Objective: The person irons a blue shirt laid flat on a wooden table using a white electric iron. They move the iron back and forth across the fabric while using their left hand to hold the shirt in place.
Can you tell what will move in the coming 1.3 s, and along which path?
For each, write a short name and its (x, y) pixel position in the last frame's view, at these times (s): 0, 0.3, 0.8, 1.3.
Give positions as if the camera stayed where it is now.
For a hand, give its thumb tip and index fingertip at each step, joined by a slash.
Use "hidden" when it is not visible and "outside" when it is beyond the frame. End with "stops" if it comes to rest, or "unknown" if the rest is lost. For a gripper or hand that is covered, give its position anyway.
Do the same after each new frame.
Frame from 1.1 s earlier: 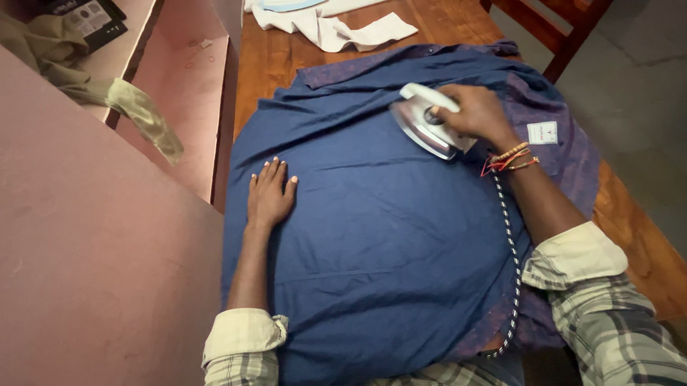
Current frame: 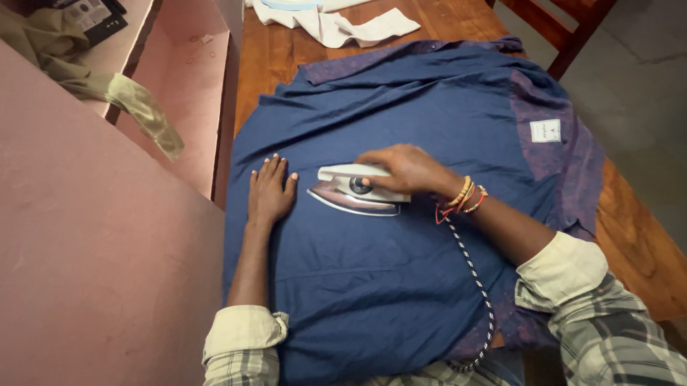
white electric iron: (360, 189) (373, 168) (403, 143) (436, 123)
right hand: (366, 182)/(358, 164) (376, 159)/(374, 139) (402, 133)/(405, 116) (437, 114)/(442, 97)

